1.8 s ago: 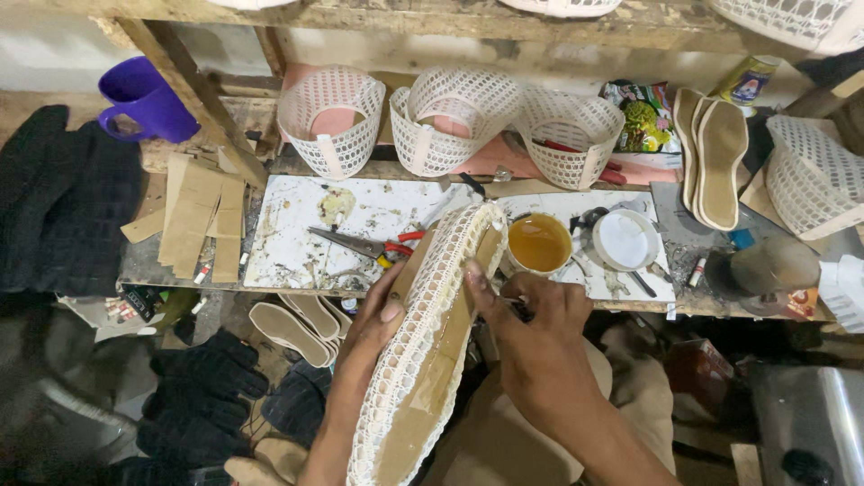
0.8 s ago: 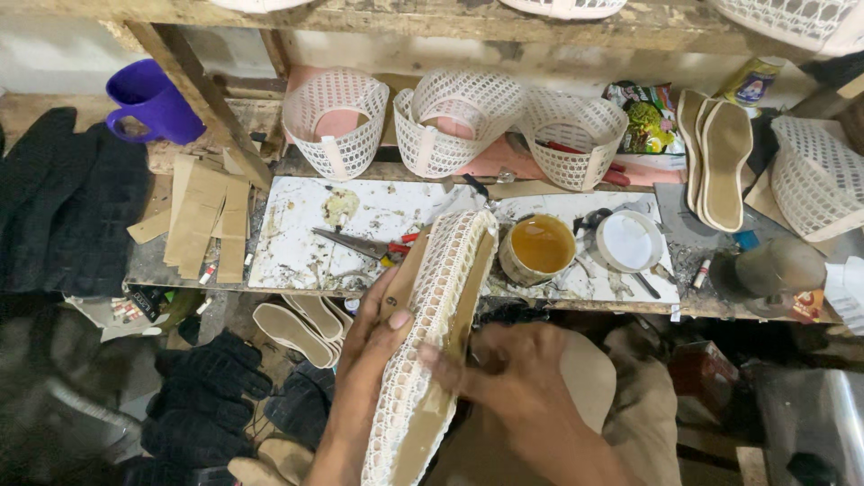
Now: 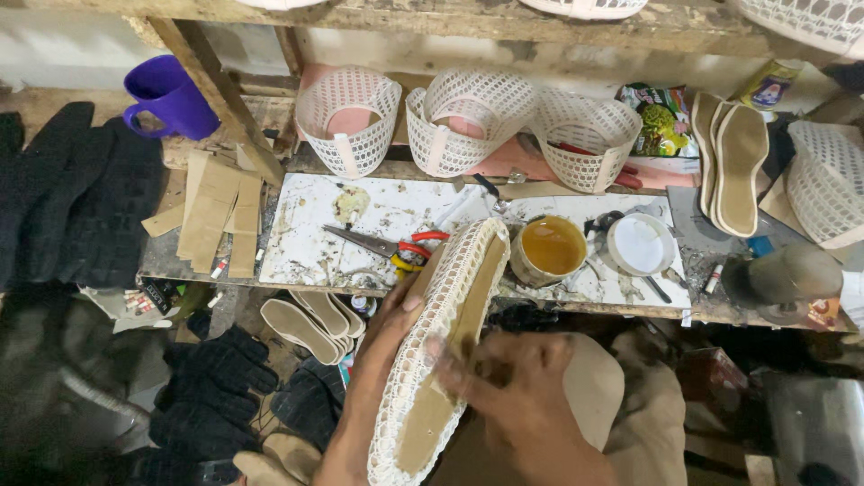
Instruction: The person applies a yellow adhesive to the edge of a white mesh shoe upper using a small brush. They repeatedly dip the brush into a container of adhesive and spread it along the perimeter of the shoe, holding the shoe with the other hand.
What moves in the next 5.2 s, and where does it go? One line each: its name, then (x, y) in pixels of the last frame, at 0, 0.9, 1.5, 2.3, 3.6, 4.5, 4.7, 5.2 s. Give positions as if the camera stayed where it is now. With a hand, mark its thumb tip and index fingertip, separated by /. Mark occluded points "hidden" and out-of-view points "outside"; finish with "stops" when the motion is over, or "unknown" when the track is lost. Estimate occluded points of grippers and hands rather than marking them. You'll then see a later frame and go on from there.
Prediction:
white mesh shoe on a last: (436, 351) (427, 331) (440, 320) (445, 300) (452, 285) (451, 291) (459, 296) (464, 298)
left hand: (406, 303)/(428, 278) (390, 295)/(423, 268) (405, 279)/(431, 245) (411, 250)/(453, 243) (421, 236)/(420, 211) (424, 237)/(415, 218) (433, 239)/(425, 220) (442, 242)/(440, 229)
right hand: (479, 395)/(426, 370) (567, 263)/(558, 278) (498, 353)/(466, 294) (508, 351)/(454, 305) (515, 361)/(463, 339) (528, 346)/(478, 322) (540, 330)/(483, 289) (538, 346)/(487, 320)

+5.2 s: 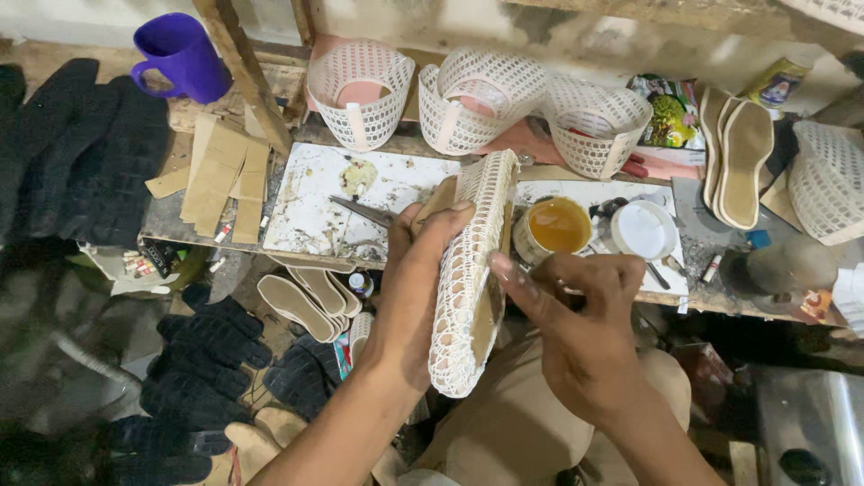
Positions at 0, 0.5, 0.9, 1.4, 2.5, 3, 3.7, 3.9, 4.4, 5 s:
white mesh shoe on a last: (471, 270) (466, 272) (465, 264) (460, 235) (459, 165) (448, 137) (447, 211) (455, 228) (474, 255) (481, 238)
left hand: (454, 212)/(449, 202) (441, 208)/(473, 199) (438, 206)/(489, 198) (419, 184)/(470, 175) (412, 192)/(399, 150) (490, 213)/(457, 177) (481, 261)/(423, 166) (487, 282)/(422, 181) (467, 278)/(462, 212) (463, 264)/(477, 236)
right hand: (541, 321)/(494, 290) (510, 332)/(459, 319) (521, 329)/(458, 314) (471, 326)/(525, 229) (454, 159)/outside (418, 159)/outside (544, 258)/(551, 204) (543, 259)/(548, 224) (552, 251)/(561, 234) (561, 246)/(564, 232)

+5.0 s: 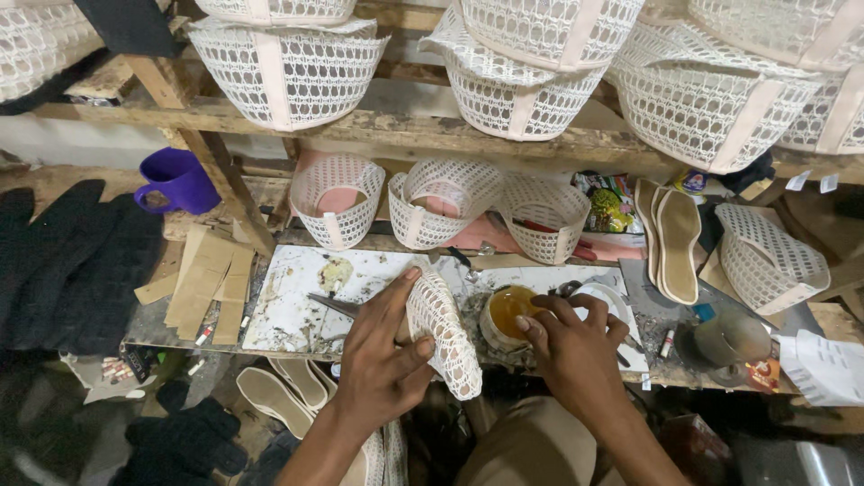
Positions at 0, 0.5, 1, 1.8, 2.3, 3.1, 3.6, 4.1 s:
white mesh shoe on a last: (441, 332) (447, 335) (447, 340) (439, 346) (444, 349) (447, 348) (452, 344) (448, 359)
left hand: (431, 354)/(430, 335) (452, 354)/(434, 350) (448, 356)/(426, 357) (430, 362)/(426, 349) (427, 371)/(429, 337) (452, 393)/(434, 315) (459, 409)/(430, 303) (454, 409)/(437, 299)
right hand: (526, 329)/(528, 314) (520, 416)/(491, 344) (501, 401)/(470, 334) (506, 378)/(474, 352) (490, 365)/(463, 350) (489, 348)/(463, 347) (506, 329)/(480, 307) (523, 314)/(481, 291)

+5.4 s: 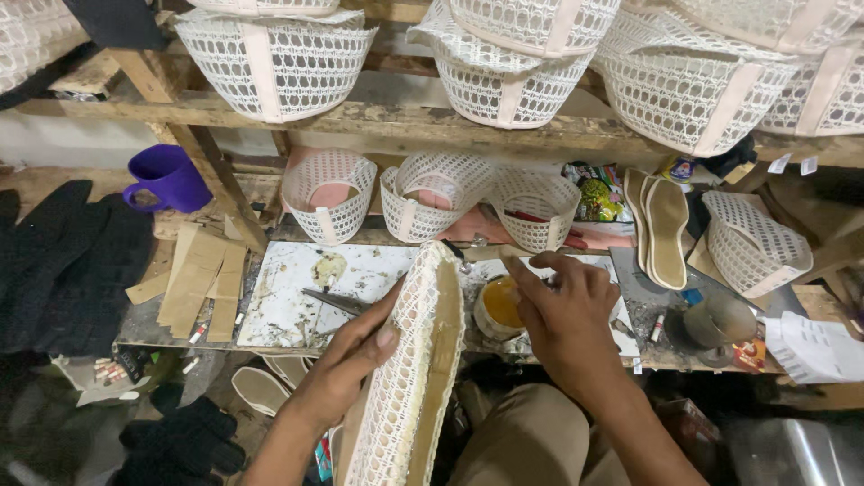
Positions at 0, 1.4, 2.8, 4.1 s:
left hand: (398, 337)/(411, 280) (427, 369)/(433, 294) (437, 347)/(430, 282) (408, 333)/(413, 286)
right hand: (520, 312)/(504, 276) (508, 342)/(472, 292) (510, 333)/(471, 292) (516, 322)/(518, 308)

